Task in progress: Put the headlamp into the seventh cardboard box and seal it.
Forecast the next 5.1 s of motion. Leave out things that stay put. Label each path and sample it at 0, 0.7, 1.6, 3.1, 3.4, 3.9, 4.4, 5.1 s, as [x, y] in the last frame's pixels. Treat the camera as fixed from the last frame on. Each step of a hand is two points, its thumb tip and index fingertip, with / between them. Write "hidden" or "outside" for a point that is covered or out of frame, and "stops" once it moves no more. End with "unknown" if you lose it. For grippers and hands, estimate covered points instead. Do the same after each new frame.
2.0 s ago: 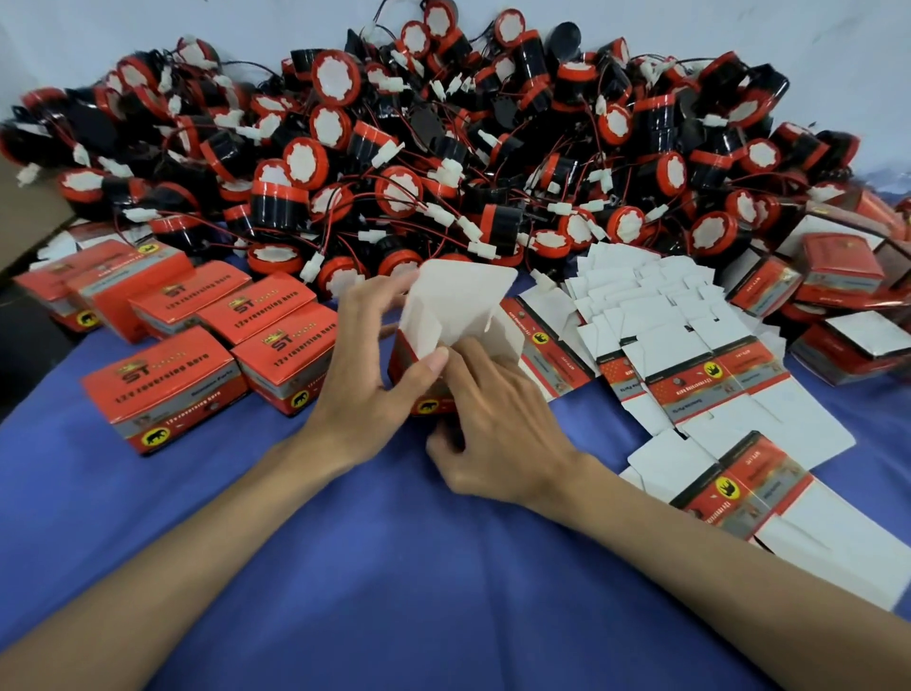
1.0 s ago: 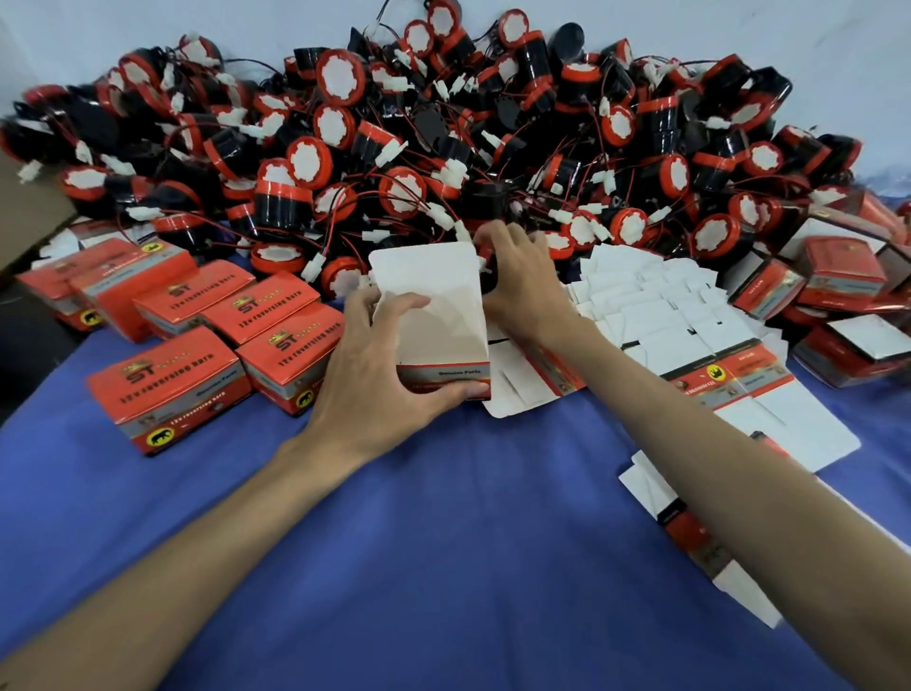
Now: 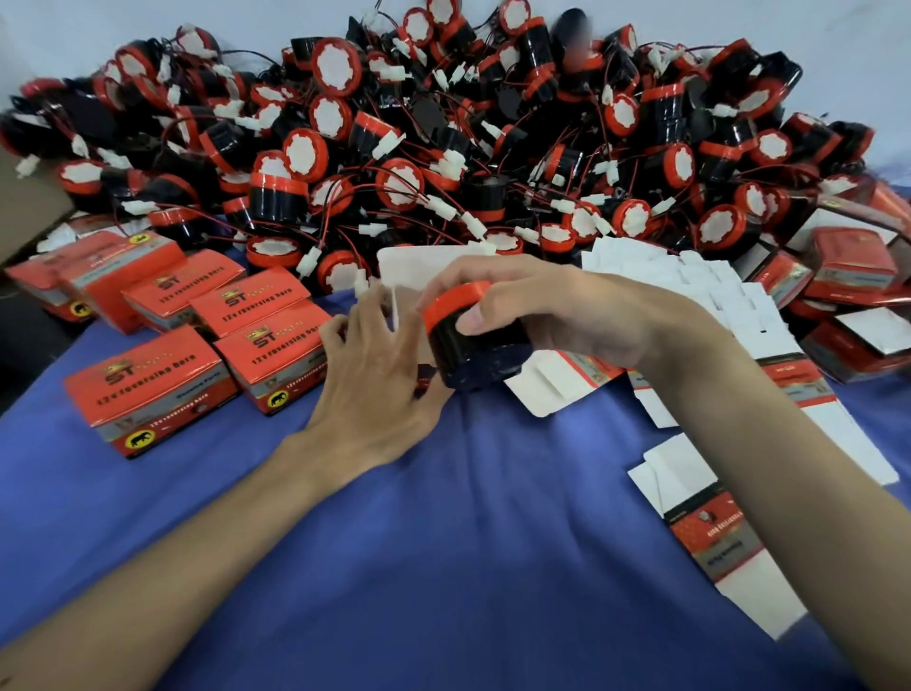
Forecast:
red cardboard horn box: [424, 306] [441, 309] [441, 309] [441, 309] [441, 309] [441, 309] [434, 347] [433, 348]
black and red round horn unit: [477, 336] [409, 319] [381, 313] [432, 362] [423, 333] [424, 329] [445, 289] [432, 293]
left hand: [449, 359]/[428, 299] [427, 317]/[415, 288] [356, 306]/[354, 267] [432, 342]/[417, 311] [430, 339]/[391, 305] [425, 347]/[393, 291] [444, 340]/[384, 263] [425, 350]/[395, 299]
right hand: [457, 326]/[423, 321] [365, 360]/[404, 272] [444, 390]/[475, 386] [390, 301]/[390, 317] [372, 358]/[356, 332] [366, 365]/[360, 334] [394, 333]/[384, 298] [403, 343]/[398, 311]

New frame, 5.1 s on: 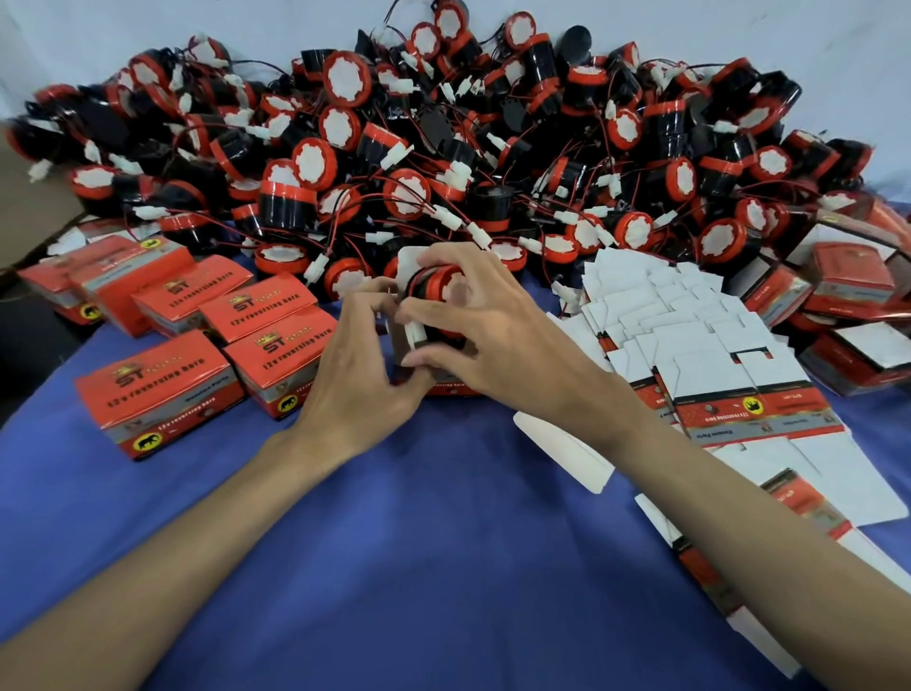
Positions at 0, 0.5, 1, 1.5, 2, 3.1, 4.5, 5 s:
red cardboard horn box: [438, 356] [437, 340] [436, 341] [434, 337] [436, 336] [440, 334] [448, 345] [442, 356]
black and red round horn unit: [438, 302] [429, 323] hidden hidden hidden hidden hidden hidden
left hand: [430, 357]/[401, 307] [417, 365]/[401, 312] [408, 369]/[402, 316] [407, 369]/[402, 315] [415, 355]/[407, 318] [412, 328]/[414, 271] [447, 346]/[450, 312] [456, 350]/[406, 284]
right hand: [409, 351]/[404, 319] [419, 343]/[414, 328] [420, 345]/[411, 330] [421, 353]/[409, 321] [417, 351]/[404, 348] [434, 372]/[427, 333] [479, 321]/[504, 241] [477, 311]/[470, 319]

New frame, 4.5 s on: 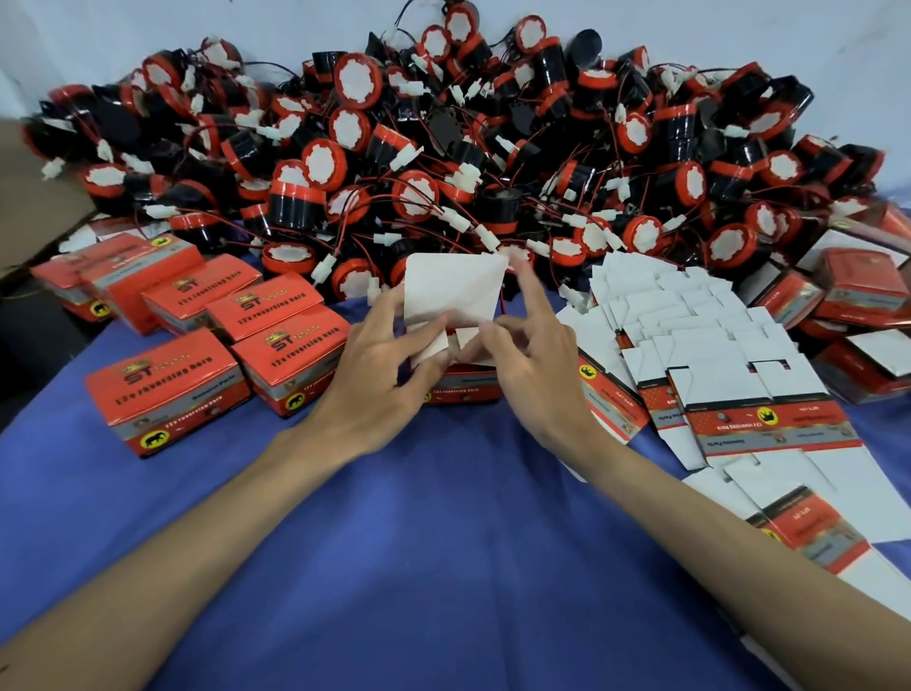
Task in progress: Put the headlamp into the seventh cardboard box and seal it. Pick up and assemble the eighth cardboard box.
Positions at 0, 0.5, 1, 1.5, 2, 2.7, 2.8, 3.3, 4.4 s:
red cardboard horn box: [454, 346] [443, 358] [444, 362] [449, 359] [452, 362] [447, 363] [446, 359] [430, 341] [294, 332]
red and white unfolded carton: [598, 382] [598, 382] [598, 382] [598, 382] [598, 382] [598, 382] [598, 382] hidden [554, 414]
left hand: [453, 347]/[457, 313] [462, 351]/[413, 285] [438, 338]/[449, 305] [431, 351]/[440, 316] [435, 352]/[445, 309] [444, 349]/[443, 309] [446, 352]/[441, 309] [434, 344]/[420, 308] [431, 368]/[431, 368]
right hand: [486, 322]/[511, 242] [484, 312]/[477, 321] [473, 332]/[461, 311] [466, 346]/[461, 317] [465, 349]/[455, 325] [459, 353]/[454, 321] [452, 360]/[451, 322] [482, 323]/[468, 306] [495, 342]/[545, 354]

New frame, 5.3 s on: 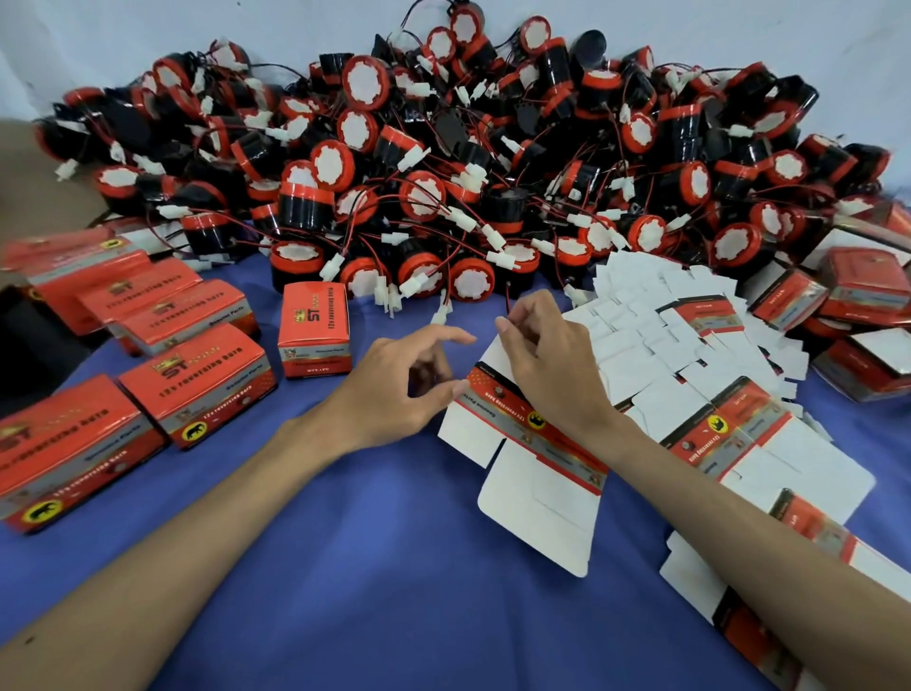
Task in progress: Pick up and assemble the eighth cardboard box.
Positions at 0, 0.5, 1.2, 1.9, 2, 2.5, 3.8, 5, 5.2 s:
red and white unfolded carton: [532, 435] [539, 428] [535, 416] [477, 355] [477, 344] [468, 334] [445, 320] [461, 379] [456, 378]
left hand: [469, 382]/[476, 339] [456, 372]/[438, 401] [463, 375]/[454, 394] [423, 306]/[450, 315] [445, 328]/[457, 317] [438, 341]/[442, 302] [399, 327]/[405, 292] [441, 344]/[450, 294] [456, 358]/[449, 313]
right hand: [497, 317]/[514, 324] [500, 323]/[515, 316] [515, 317]/[527, 301] [522, 308]/[526, 293] [533, 301]/[535, 287] [531, 308]/[538, 280] [504, 311]/[497, 316] [461, 336]/[499, 340] [474, 333]/[508, 337]

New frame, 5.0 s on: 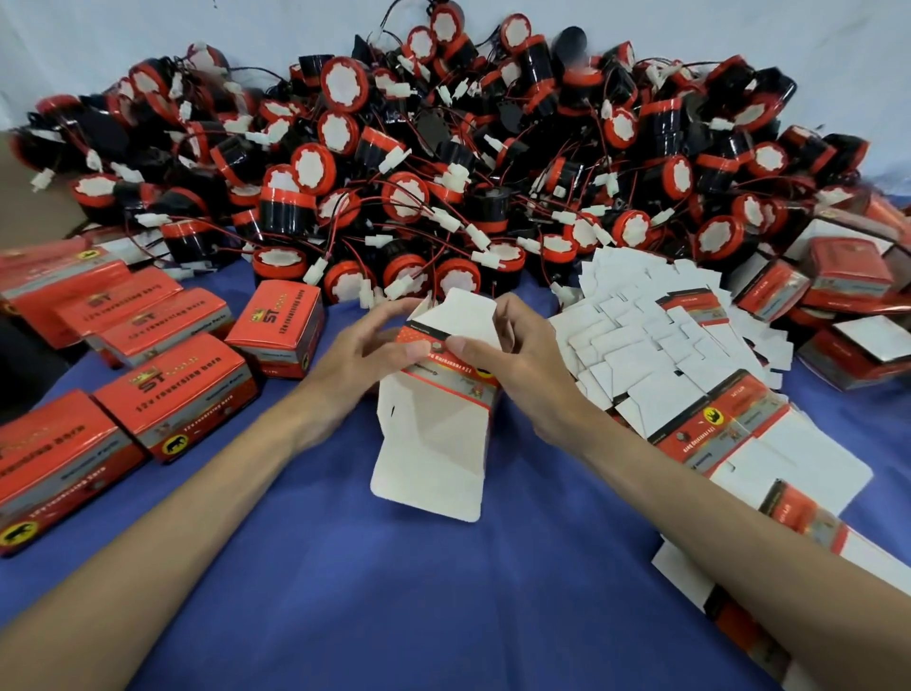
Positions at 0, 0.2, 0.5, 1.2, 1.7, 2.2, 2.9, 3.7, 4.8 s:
red and white unfolded carton: [446, 382] [441, 381] [442, 388] [455, 381] [460, 374] [452, 359] [448, 365] [449, 368] [450, 377]
left hand: [425, 347]/[434, 296] [441, 360]/[434, 315] [433, 341]/[421, 312] [447, 354]/[435, 309] [456, 345]/[429, 293] [434, 332]/[411, 288] [443, 343]/[417, 278] [433, 340]/[423, 295] [427, 330]/[431, 286]
right hand: [445, 338]/[485, 340] [459, 335]/[493, 337] [445, 339]/[486, 324] [463, 334]/[499, 310] [482, 330]/[498, 304] [466, 329]/[473, 306] [463, 335]/[477, 311] [465, 332]/[477, 303] [466, 332]/[458, 283]

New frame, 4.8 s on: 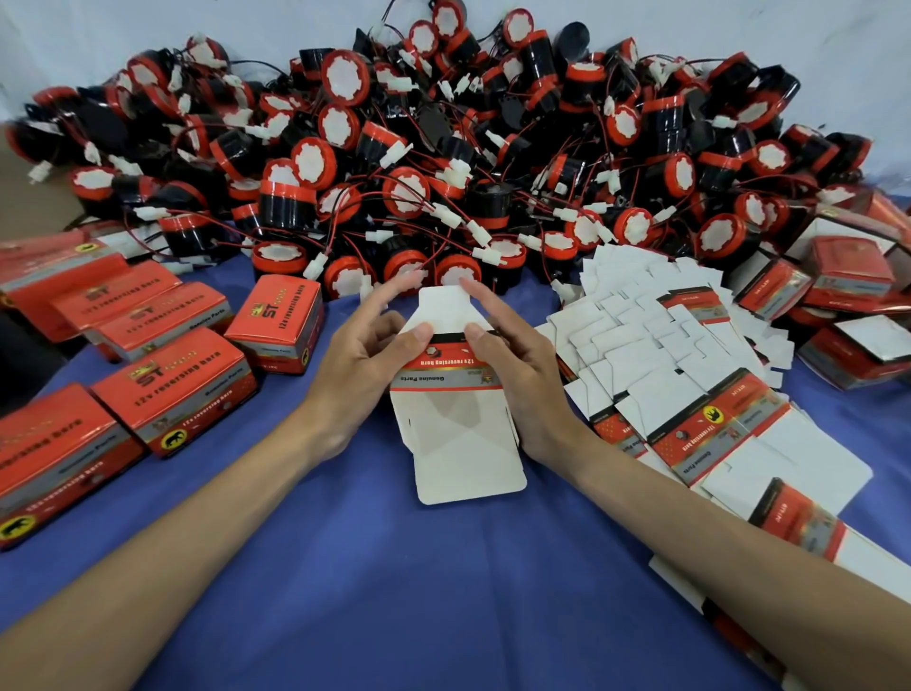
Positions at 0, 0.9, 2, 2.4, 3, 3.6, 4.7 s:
left hand: [428, 325]/[432, 281] [462, 351]/[457, 334] [443, 347]/[437, 348] [442, 346]/[438, 347] [458, 382]/[438, 293] [404, 293]/[436, 308] [402, 323]/[439, 333]
right hand: [466, 328]/[459, 279] [468, 323]/[462, 340] [465, 326]/[457, 349] [463, 325]/[466, 357] [487, 304]/[462, 318] [485, 310]/[446, 311] [478, 320]/[449, 318]

